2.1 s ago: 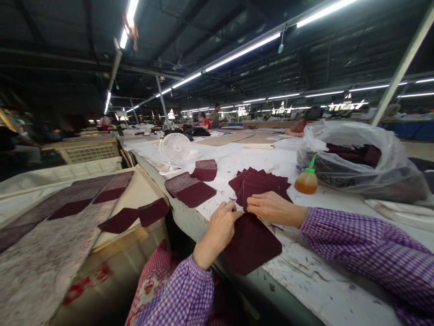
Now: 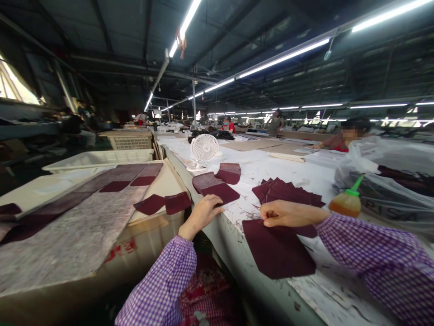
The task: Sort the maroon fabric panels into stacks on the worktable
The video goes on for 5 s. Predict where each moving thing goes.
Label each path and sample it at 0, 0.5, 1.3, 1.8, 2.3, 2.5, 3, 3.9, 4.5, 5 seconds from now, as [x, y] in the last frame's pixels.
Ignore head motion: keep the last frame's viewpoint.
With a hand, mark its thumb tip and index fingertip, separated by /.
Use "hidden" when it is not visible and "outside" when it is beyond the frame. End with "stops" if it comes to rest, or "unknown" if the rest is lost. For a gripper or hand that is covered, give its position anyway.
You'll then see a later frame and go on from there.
maroon fabric panel: [278, 248] [297, 213] [297, 205] stops
maroon fabric panel: [218, 190] [218, 190] [219, 191] [219, 189] [243, 185] [257, 182] [258, 244] [282, 256] stops
left hand: [224, 209]/[224, 203] [219, 204]/[223, 205] [215, 198]/[220, 199] [212, 190]/[213, 193] [222, 192]/[223, 191] [222, 182]/[231, 186] [249, 233]/[246, 216] [264, 225]/[270, 226] [266, 226]/[270, 231] [261, 225]/[267, 231]
right hand: [265, 222]/[271, 223] [293, 195]/[285, 193] [257, 195]/[255, 194] [221, 187]/[223, 190] unknown

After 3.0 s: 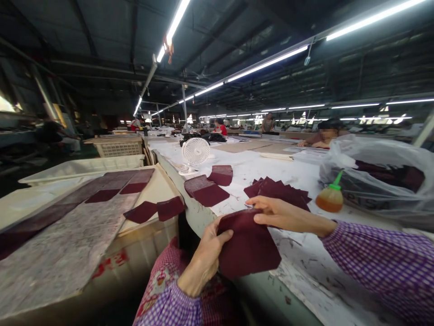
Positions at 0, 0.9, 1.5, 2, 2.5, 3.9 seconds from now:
maroon fabric panel: [248, 243] [273, 252] [271, 253] [271, 252] [262, 251] [259, 201]
left hand: [240, 233]/[237, 217] [256, 224]/[261, 224] [257, 224]/[262, 229] [253, 224]/[259, 229] [239, 227]/[241, 231] [216, 203]/[216, 205]
right hand: [255, 217]/[245, 204] [274, 215]/[270, 219] [271, 223]/[272, 227] [272, 224]/[261, 227] [273, 228]/[252, 227] [270, 192]/[271, 192]

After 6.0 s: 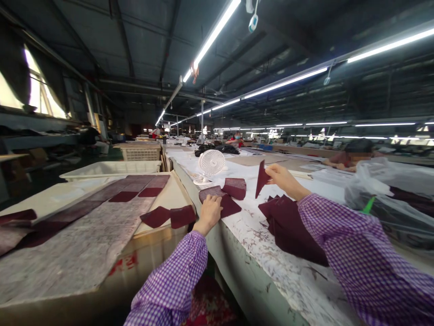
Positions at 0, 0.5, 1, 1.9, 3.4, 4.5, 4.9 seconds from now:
maroon fabric panel: [262, 178] [248, 235] [258, 249] [290, 278] [289, 279] [283, 280] [284, 277]
left hand: [228, 205]/[227, 202] [242, 212]/[256, 220] [243, 231]/[247, 227] [272, 246]/[278, 244] [268, 246]/[277, 253] [247, 245]/[251, 249] [229, 223]/[230, 217]
right hand: [265, 171]/[264, 175] [254, 249]/[252, 250] [259, 226]/[253, 212] [297, 252]/[289, 243] [303, 243]/[287, 239] [279, 251]/[252, 247] [271, 251]/[269, 246]

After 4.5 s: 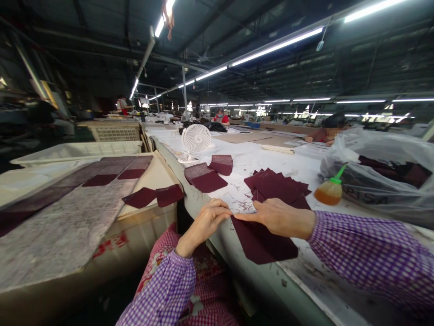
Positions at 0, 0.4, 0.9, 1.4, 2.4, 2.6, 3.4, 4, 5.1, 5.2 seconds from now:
maroon fabric panel: [263, 239] [264, 237] [265, 237] [273, 201] [295, 193] stops
maroon fabric panel: [207, 180] [207, 180] [207, 180] [207, 180] [244, 156] [253, 150] [256, 237] [269, 242] stops
left hand: [232, 214]/[236, 217] [215, 197]/[216, 191] [218, 223]/[223, 221] [194, 195]/[200, 193] [208, 182]/[209, 183] [213, 179]/[211, 181] [241, 218]/[240, 208] [256, 215]/[262, 215] [254, 215]/[260, 218] [254, 215]/[260, 218]
right hand: [261, 216]/[237, 215] [254, 217]/[252, 213] [257, 214]/[260, 214] [246, 185]/[242, 185] unknown

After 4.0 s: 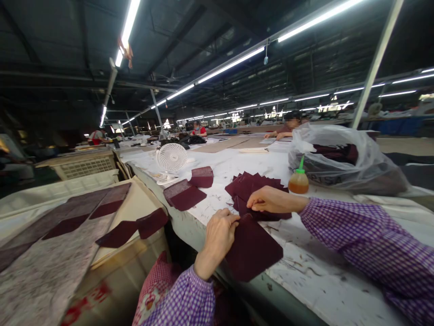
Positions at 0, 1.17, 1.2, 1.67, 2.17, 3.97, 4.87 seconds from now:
maroon fabric panel: [252, 247] [251, 249] [250, 249] [245, 250] [239, 253] hidden [256, 192]
left hand: [236, 222]/[242, 221] [234, 223]/[242, 225] [234, 223]/[242, 224] [223, 228]/[226, 231] [218, 234]/[222, 232] [181, 206]/[187, 206] [179, 197]/[182, 199]
right hand: [253, 209]/[249, 212] [259, 212]/[247, 214] [258, 212]/[246, 215] [257, 221]/[240, 225] [246, 223]/[222, 229] unknown

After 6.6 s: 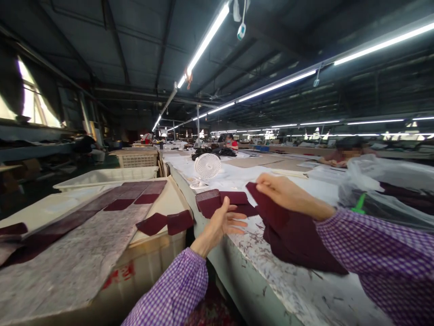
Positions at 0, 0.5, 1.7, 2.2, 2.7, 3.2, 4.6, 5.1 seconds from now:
maroon fabric panel: [269, 206] [257, 270] [293, 307] [293, 308] [296, 309] [293, 307] [294, 229] hidden
left hand: [227, 198]/[239, 207] [248, 240]/[246, 228] [279, 260]/[287, 266] [278, 259]/[285, 265] [278, 260]/[285, 265] [254, 259]/[259, 265] [236, 227]/[241, 225] [272, 238]/[273, 219]
right hand: [257, 187]/[258, 191] [256, 239]/[250, 224] [304, 253]/[298, 258] [301, 259]/[301, 262] [306, 256]/[294, 259] [304, 270]/[278, 266] [287, 217]/[284, 220] unknown

